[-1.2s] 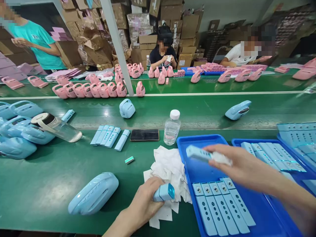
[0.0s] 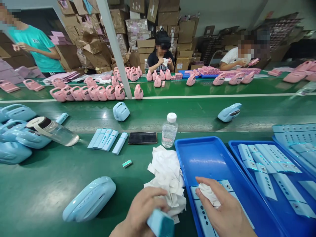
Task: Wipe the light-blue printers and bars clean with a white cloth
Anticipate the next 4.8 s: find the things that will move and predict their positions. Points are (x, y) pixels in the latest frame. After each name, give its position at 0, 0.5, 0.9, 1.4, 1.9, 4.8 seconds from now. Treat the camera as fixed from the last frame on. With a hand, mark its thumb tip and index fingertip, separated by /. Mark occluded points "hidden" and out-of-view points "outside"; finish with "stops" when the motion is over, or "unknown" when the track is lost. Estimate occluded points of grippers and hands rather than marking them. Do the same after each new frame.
white wiping cloth: (209, 194) (193, 204) (194, 170) (184, 167) (175, 175) (220, 158)
light-blue bar: (159, 222) (158, 190) (156, 175) (167, 170) (161, 173) (132, 116)
light-blue printer with handle: (230, 113) (230, 113) (230, 113) (230, 113) (230, 113) (216, 176)
left hand: (164, 206)/(167, 204) (162, 189)/(163, 184) (149, 157)/(166, 163) (174, 170)/(174, 158) (155, 158)/(165, 155) (215, 198)/(191, 153)
right hand: (195, 188)/(192, 179) (191, 201)/(186, 188) (207, 160)/(189, 149) (190, 147)/(172, 146) (184, 158)/(166, 149) (224, 153)/(205, 148)

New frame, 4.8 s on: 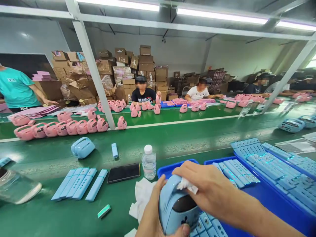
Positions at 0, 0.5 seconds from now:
white wiping cloth: (188, 185) (181, 220)
light-blue printer with handle: (179, 205) (149, 222)
left hand: (185, 231)/(165, 184) outside/(152, 196)
right hand: (190, 179)/(175, 177) (166, 232)/(154, 202)

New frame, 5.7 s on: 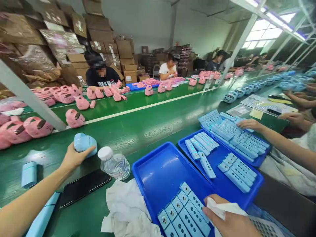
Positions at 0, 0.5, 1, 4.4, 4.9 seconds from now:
white wiping cloth: hidden (198, 196) hidden (185, 193) (173, 198)
light-blue bar: (196, 201) (188, 176) (128, 224) (33, 222) (33, 222)
light-blue bar: (194, 213) (194, 213) (194, 213) (194, 213) (175, 225)

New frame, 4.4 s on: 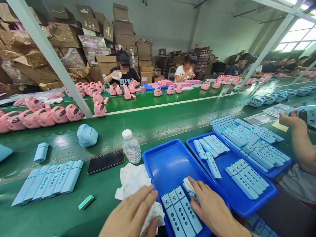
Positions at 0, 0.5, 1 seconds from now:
white wiping cloth: (189, 186) (178, 183) (159, 177)
light-blue bar: (192, 195) (175, 199) (152, 205)

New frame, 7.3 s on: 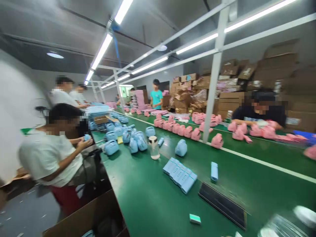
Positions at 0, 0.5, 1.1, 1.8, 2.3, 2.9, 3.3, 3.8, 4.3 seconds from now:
white wiping cloth: hidden hidden outside outside outside outside outside (233, 234) outside
light-blue printer with handle: hidden hidden outside outside outside outside outside outside (219, 232)

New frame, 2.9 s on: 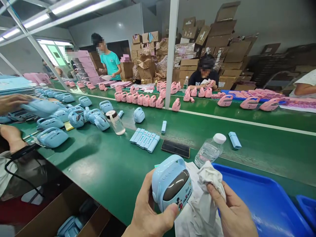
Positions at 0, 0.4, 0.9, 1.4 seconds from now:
white wiping cloth: (210, 184) (175, 204) (178, 168) (183, 195)
light-blue printer with handle: (172, 185) (173, 184) (174, 183) (171, 170)
right hand: (209, 183)/(206, 174) (187, 206)/(182, 197) (194, 169)/(188, 165) (198, 192)/(187, 185)

